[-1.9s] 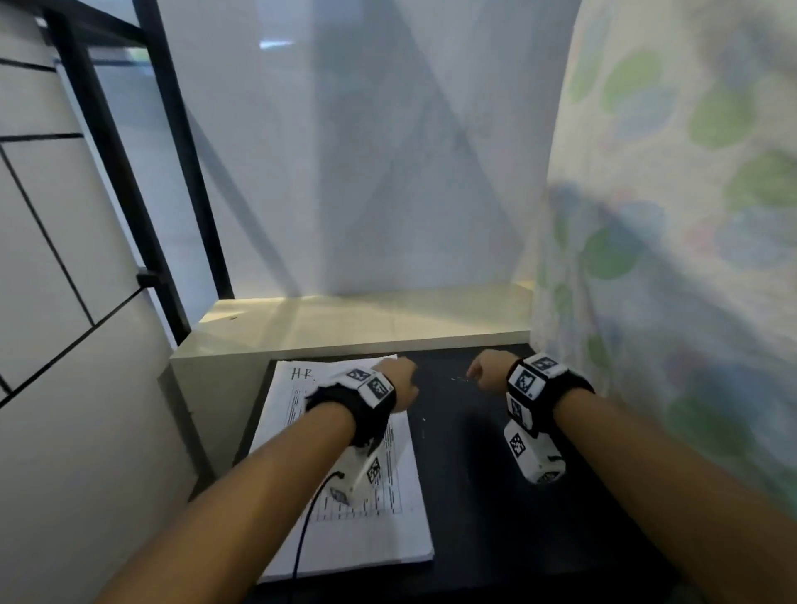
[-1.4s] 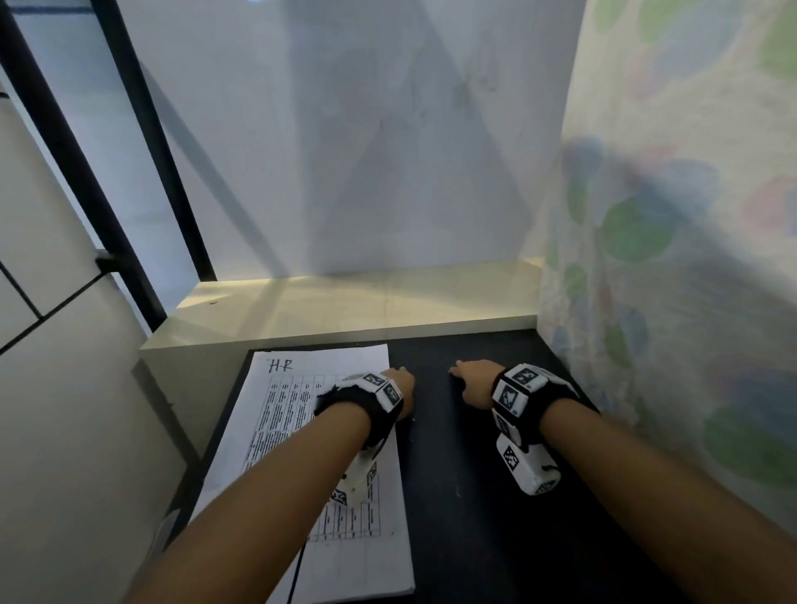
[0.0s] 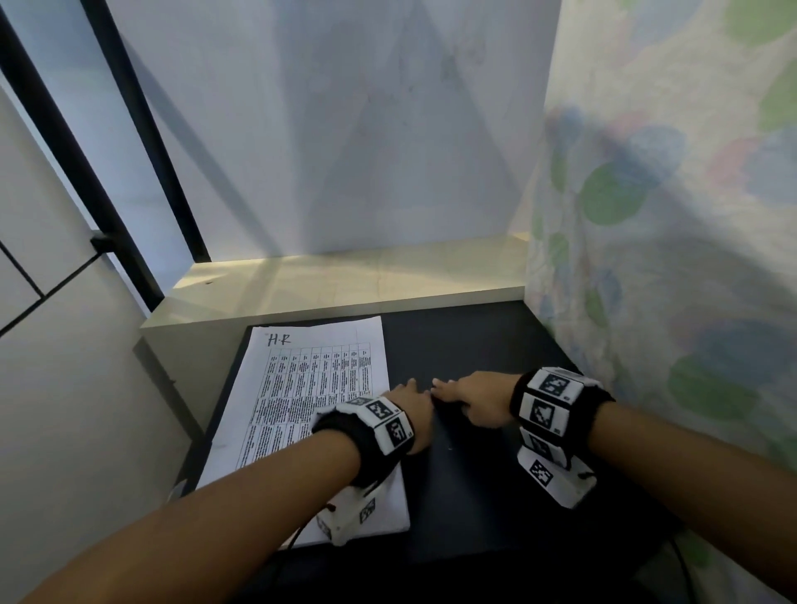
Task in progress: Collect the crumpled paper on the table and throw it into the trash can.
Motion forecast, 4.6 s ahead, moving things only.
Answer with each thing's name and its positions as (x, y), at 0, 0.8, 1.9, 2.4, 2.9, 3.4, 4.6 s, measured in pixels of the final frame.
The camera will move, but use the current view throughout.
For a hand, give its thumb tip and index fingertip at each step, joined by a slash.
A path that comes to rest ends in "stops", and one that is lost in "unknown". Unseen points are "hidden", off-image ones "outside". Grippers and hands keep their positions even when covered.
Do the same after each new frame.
thin small paper sliver: (440, 410) (440, 410) (440, 410) (438, 409) (441, 401) (445, 393) (479, 386)
left hand: (429, 419)/(422, 390) (439, 422)/(435, 408) (424, 410)/(422, 397) (438, 410)/(419, 393) (434, 404)/(423, 394) (433, 388)/(433, 390) (449, 392)/(440, 379)
right hand: (465, 406)/(431, 382) (465, 427)/(453, 406) (438, 414)/(429, 399) (444, 410)/(435, 399) (445, 410)/(445, 409) (455, 386)/(456, 395) (488, 382)/(487, 393)

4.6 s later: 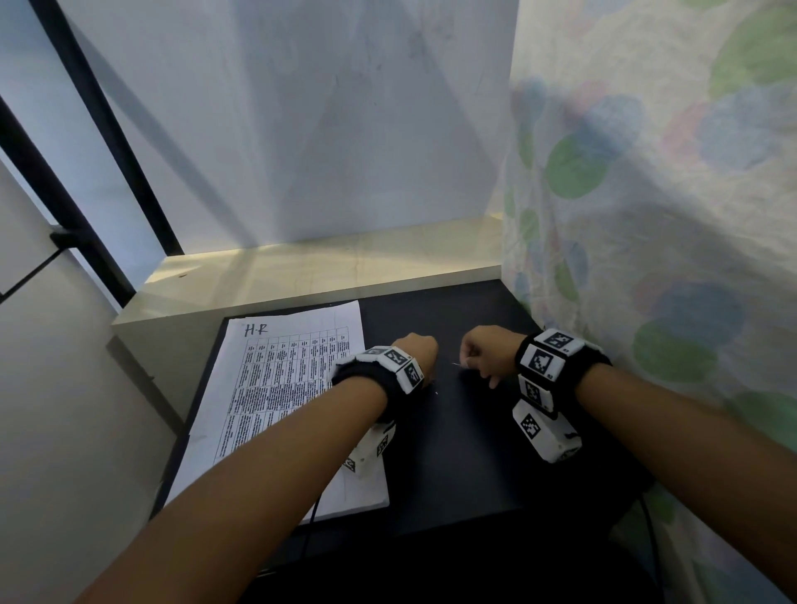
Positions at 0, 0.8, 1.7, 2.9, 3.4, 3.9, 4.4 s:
thin small paper sliver: (456, 364) (447, 364) hidden (452, 421) stops
tiny white paper scrap: (436, 394) (436, 394) hidden hidden (426, 452) hidden hidden
left hand: (429, 372)/(420, 360) (370, 334)/(365, 344) (283, 371)/(280, 378) (410, 453)/(428, 445) (414, 442)/(422, 445) (410, 443)/(405, 445) (413, 450)/(417, 442)
right hand: (466, 360)/(466, 371) (456, 357)/(457, 369) (390, 351)/(397, 349) (458, 403)/(463, 414) (457, 405)/(461, 417) (459, 405)/(461, 417) (463, 399)/(466, 414)

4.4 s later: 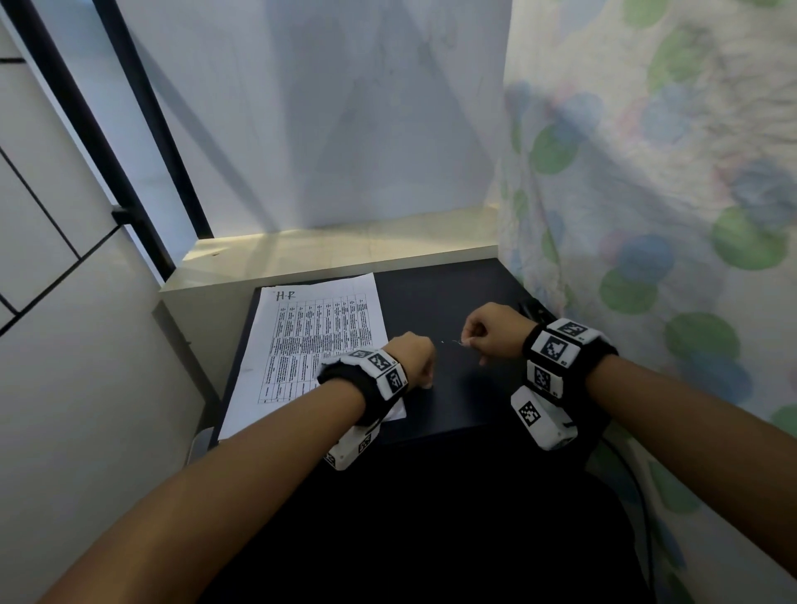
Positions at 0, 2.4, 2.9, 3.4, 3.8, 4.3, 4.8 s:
left hand: (423, 381)/(427, 377) (189, 467)/(186, 476) (202, 478)/(197, 483) (185, 460)/(182, 457) (181, 373)/(183, 371) (368, 324)/(372, 326) (409, 365)/(415, 360)
right hand: (464, 341)/(466, 349) (211, 431)/(220, 422) (210, 437)/(220, 430) (166, 383)/(182, 375) (194, 332)/(200, 330) (440, 333)/(437, 329) (443, 345)/(440, 338)

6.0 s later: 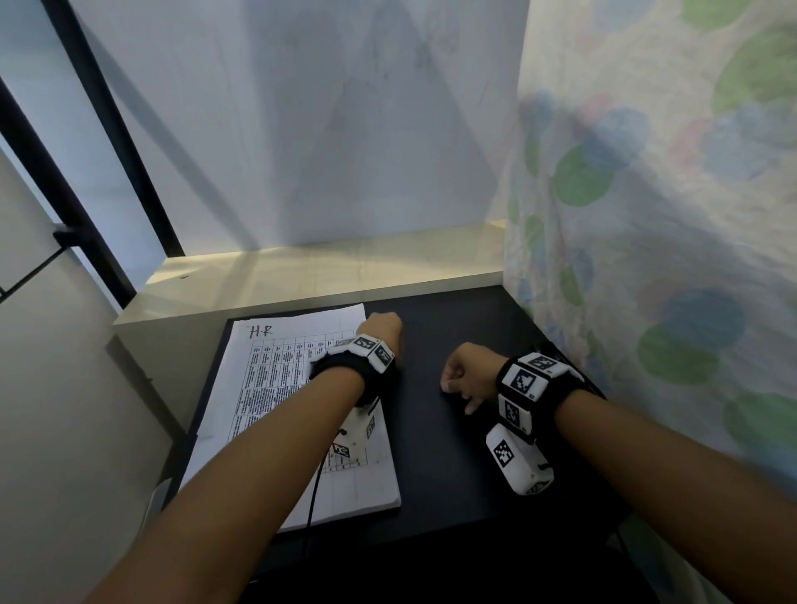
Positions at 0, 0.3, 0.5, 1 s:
left hand: (395, 355)/(391, 348) (366, 347)/(361, 346) (285, 345)/(283, 351) (86, 490)/(78, 503)
right hand: (445, 388)/(445, 394) (437, 373)/(440, 384) (352, 369)/(354, 381) (93, 430)/(108, 416)

